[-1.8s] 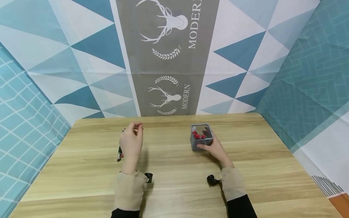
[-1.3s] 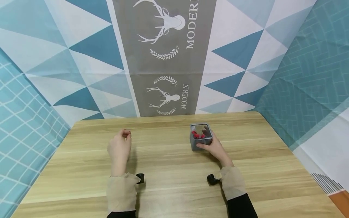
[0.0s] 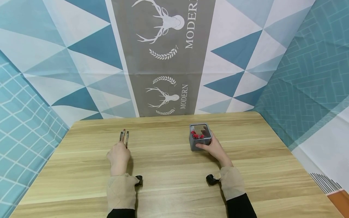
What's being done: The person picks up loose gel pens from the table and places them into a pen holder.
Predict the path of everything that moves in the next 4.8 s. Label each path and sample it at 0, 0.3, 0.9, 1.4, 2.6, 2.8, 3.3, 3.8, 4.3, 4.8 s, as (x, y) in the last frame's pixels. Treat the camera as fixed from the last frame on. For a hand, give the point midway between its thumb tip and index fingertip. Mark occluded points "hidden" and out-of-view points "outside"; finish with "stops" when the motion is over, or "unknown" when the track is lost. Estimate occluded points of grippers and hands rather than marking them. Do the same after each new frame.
black gel pen: (127, 141) (127, 141) (127, 141) (129, 145) (126, 137) (126, 136) (127, 134) (129, 132) (138, 127) (152, 125)
left hand: (121, 153) (119, 153) (122, 157) (121, 157) (116, 139) (115, 137) (113, 133) (114, 130) (123, 126) (134, 124)

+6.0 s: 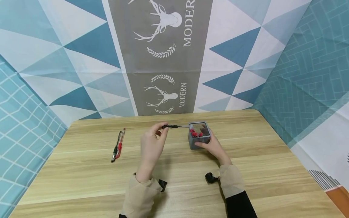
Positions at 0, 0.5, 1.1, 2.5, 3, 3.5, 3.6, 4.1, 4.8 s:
black gel pen: (178, 127) (180, 127) (184, 123) (190, 124) (190, 125) (191, 126) stops
left hand: (165, 126) (168, 126) (174, 117) (187, 122) (187, 122) (188, 124) (188, 124) (188, 126) (176, 126)

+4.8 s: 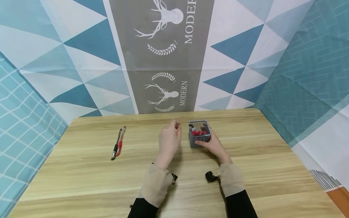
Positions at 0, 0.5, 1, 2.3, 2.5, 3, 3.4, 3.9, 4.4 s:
left hand: (177, 125) (162, 124) (137, 125) (108, 140) (109, 143) (111, 148) (113, 149) (116, 151) (116, 153)

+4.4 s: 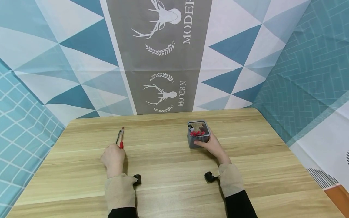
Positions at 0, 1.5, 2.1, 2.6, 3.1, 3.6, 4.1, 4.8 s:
red gel pen: (122, 142) (122, 134) (124, 131) (127, 127) (143, 123) (163, 121) (176, 120) (181, 126)
left hand: (114, 155) (109, 138) (111, 130) (112, 126) (130, 120) (151, 121) (165, 123) (171, 124)

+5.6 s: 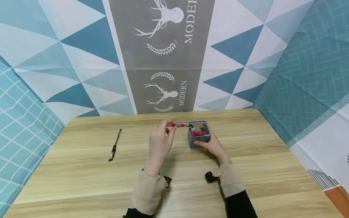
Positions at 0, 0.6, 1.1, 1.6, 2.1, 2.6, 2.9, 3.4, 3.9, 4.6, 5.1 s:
red gel pen: (184, 125) (188, 125) (189, 124) stops
left hand: (172, 124) (177, 123) (184, 120) (187, 121) (187, 120) (186, 120) (185, 121) (173, 122) (159, 121) (140, 119) (126, 121)

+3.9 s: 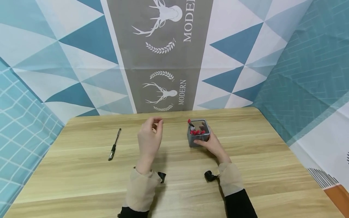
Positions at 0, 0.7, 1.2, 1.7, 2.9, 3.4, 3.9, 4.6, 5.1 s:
left hand: (158, 120) (139, 119) (125, 121) (117, 128) (109, 146) (109, 156) (109, 160) (107, 160) (100, 150)

